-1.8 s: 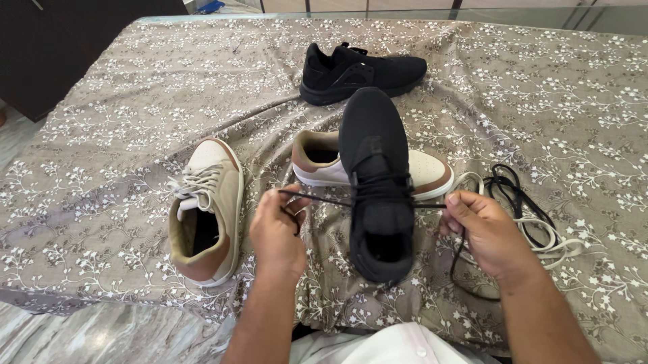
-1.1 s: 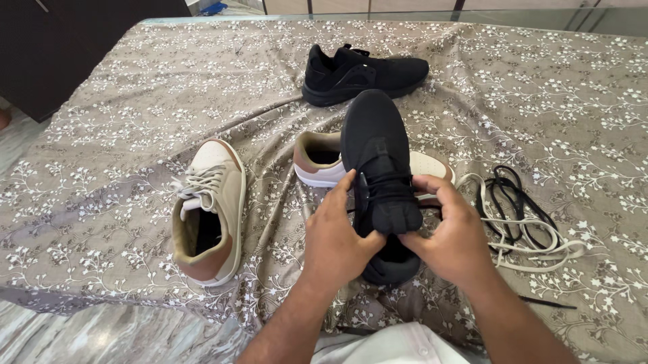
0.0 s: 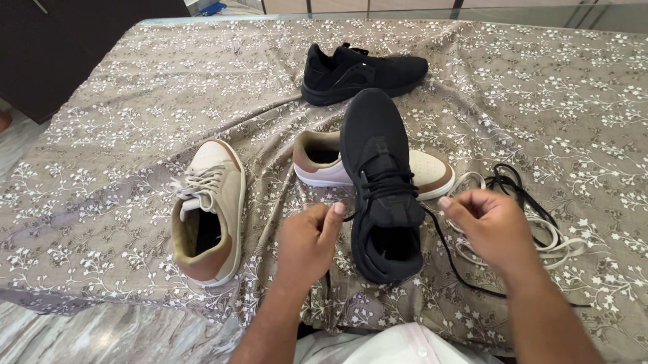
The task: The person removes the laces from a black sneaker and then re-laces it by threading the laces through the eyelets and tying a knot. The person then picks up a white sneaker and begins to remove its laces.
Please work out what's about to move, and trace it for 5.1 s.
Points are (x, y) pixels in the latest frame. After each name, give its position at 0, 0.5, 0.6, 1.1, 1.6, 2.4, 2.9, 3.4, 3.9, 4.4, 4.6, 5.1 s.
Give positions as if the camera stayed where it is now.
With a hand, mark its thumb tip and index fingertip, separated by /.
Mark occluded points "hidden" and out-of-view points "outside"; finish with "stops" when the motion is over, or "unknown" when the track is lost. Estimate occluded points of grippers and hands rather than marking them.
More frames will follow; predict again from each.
left hand: (341, 207)/(336, 227) (314, 193)/(326, 189) (306, 187)/(320, 187) (269, 155)/(280, 146) (403, 177)/(411, 162) (389, 183)/(381, 192) (385, 183)/(380, 194) (364, 182)/(359, 190) (300, 187)/(290, 207) (345, 200)/(330, 184) (342, 208)/(323, 189) (343, 216)/(337, 217)
right hand: (441, 204)/(443, 213) (465, 186)/(448, 180) (495, 173)/(472, 176) (558, 147)/(537, 136) (393, 200)/(385, 189) (395, 199)/(399, 178) (401, 204)/(390, 204) (454, 179)/(434, 174) (491, 155)/(469, 173) (451, 168)/(521, 136) (442, 180)/(442, 168) (428, 217)/(427, 205)

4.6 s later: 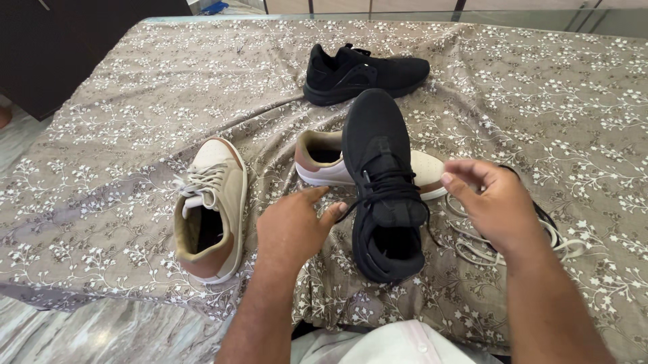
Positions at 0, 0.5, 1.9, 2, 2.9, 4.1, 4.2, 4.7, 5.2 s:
black sneaker's shoelace: (392, 193) (391, 193) (392, 191) (391, 191) (405, 177) (401, 193) (400, 193) (397, 185) (392, 187)
left hand: (345, 206)/(325, 187) (345, 214)/(339, 215) (309, 157)/(333, 168) (317, 157)/(341, 165) (390, 178)/(395, 176) (401, 198)/(400, 180) (399, 195)/(399, 181) (395, 194)/(390, 185) (394, 190)/(386, 184)
right hand: (444, 179)/(445, 168) (430, 216)/(429, 204) (479, 160)/(453, 183) (480, 156)/(454, 183) (423, 179)/(410, 170) (408, 198)/(423, 180) (408, 201)/(411, 175) (407, 186)/(414, 167) (396, 194)/(393, 180)

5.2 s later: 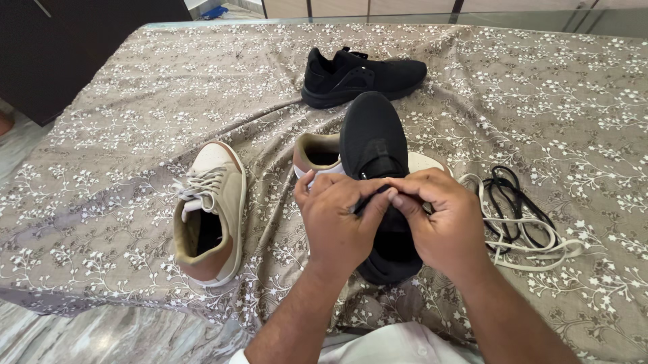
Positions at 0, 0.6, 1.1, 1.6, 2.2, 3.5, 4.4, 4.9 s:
left hand: (392, 194)/(383, 187) (390, 186)/(385, 187) (385, 183)/(386, 191) (382, 185)/(380, 190) (359, 178)/(364, 186) (348, 182)/(354, 185) (372, 195)/(368, 184) (376, 193)/(373, 183)
right hand: (394, 197)/(391, 183) (391, 215)/(390, 197) (391, 208)/(396, 195) (404, 206)/(402, 205) (431, 221)/(429, 217) (451, 231)/(444, 216) (420, 219)/(430, 216) (448, 241)/(459, 237)

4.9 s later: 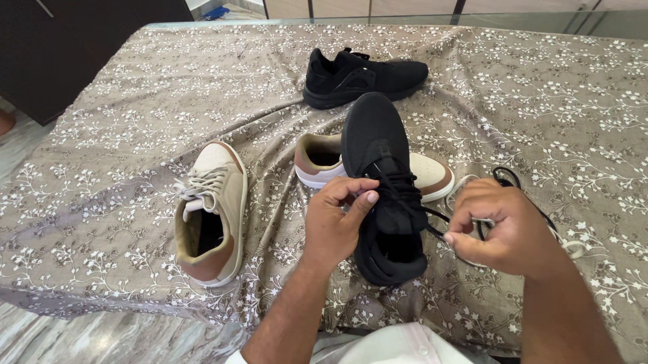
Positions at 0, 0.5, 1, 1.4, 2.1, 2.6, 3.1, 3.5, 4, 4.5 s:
black sneaker: (384, 189) (384, 189) (384, 189) (384, 189) (378, 164) (365, 114) (389, 84) (375, 118) (367, 111) (367, 111)
black sneaker's shoelace: (397, 197) (395, 198) (391, 195) (390, 192) (389, 169) (371, 116) (390, 59) (383, 97) (370, 94) (370, 94)
unlaced beige sneaker: (338, 164) (338, 164) (338, 164) (338, 164) (338, 164) (338, 164) (338, 164) (338, 164) (338, 164) (354, 137)
left hand: (376, 194)/(374, 183) (373, 198)/(371, 186) (369, 190)/(361, 186) (336, 205)/(329, 174) (382, 205)/(344, 168) (346, 141)/(331, 126) (418, 105)/(391, 92) (437, 133)/(404, 109) (373, 145)/(364, 123) (334, 149)/(329, 122)
right hand: (449, 241)/(460, 238) (433, 223)/(428, 208) (439, 227)/(438, 217) (451, 187)/(422, 180) (449, 212)/(416, 167) (390, 207)/(405, 119) (447, 93)/(419, 63) (427, 113)/(407, 90) (427, 97)/(444, 56) (385, 182)/(400, 119)

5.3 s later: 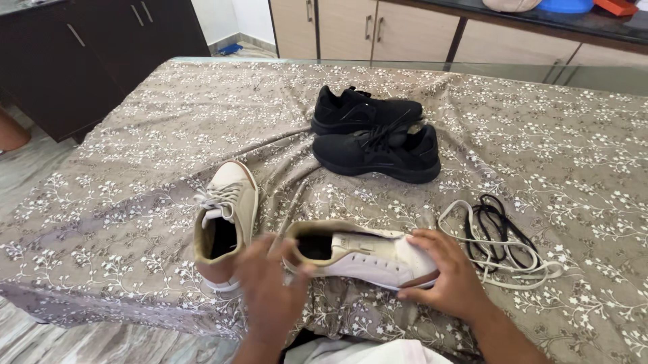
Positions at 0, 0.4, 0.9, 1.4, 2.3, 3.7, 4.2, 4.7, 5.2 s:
laced beige sneaker: (226, 222) (216, 224) (230, 206) (365, 190) (383, 205) (349, 214) stops
unlaced beige sneaker: (362, 256) (362, 269) (362, 265) (378, 273) (371, 267) (399, 227) (398, 226) (398, 227) (393, 231)
left hand: (310, 264)/(287, 240) (236, 271)/(219, 248) (227, 253)/(223, 243) (310, 219)/(318, 214) (331, 224)/(334, 207) (390, 270)/(370, 252) (399, 264)/(382, 213) (383, 258)/(390, 220) (382, 269)/(395, 237)
right hand: (397, 301)/(411, 239) (404, 313)/(419, 243) (405, 301)/(417, 242) (413, 269)/(437, 215) (422, 315)/(420, 236) (417, 295)/(434, 224) (406, 265)/(408, 210) (419, 246)/(412, 224) (402, 263)/(397, 241)

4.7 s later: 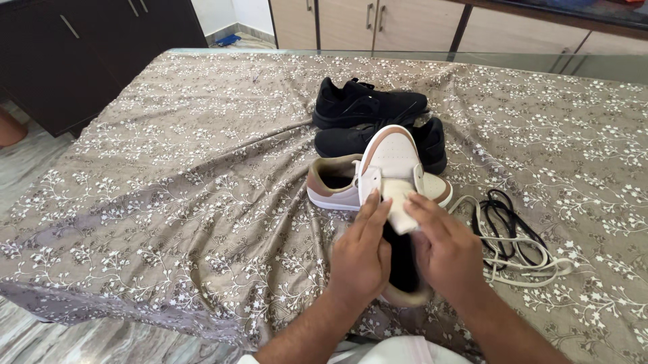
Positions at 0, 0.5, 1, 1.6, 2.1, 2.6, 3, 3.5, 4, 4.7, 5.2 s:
off-white shoelace: (509, 249) (509, 249) (509, 249) (469, 241) (437, 283) (452, 295) (397, 283) (368, 332) (360, 299) (403, 221) (406, 234)
left hand: (380, 240)/(386, 201) (379, 250)/(391, 218) (385, 248)/(386, 212) (378, 239)/(371, 220) (417, 252)/(414, 231) (395, 231)/(400, 241) (231, 190)/(247, 207) (338, 218)/(358, 222) (306, 205)/(315, 195) (286, 211)/(272, 211) (397, 237)/(386, 235)
right hand: (416, 228)/(408, 205) (399, 246)/(394, 223) (440, 218)/(440, 202) (459, 242)/(458, 228) (438, 242)/(437, 226) (443, 246)/(438, 226) (584, 182)/(587, 195) (386, 297)/(377, 254) (363, 309)/(360, 275) (495, 205)/(492, 220) (403, 220)/(397, 226)

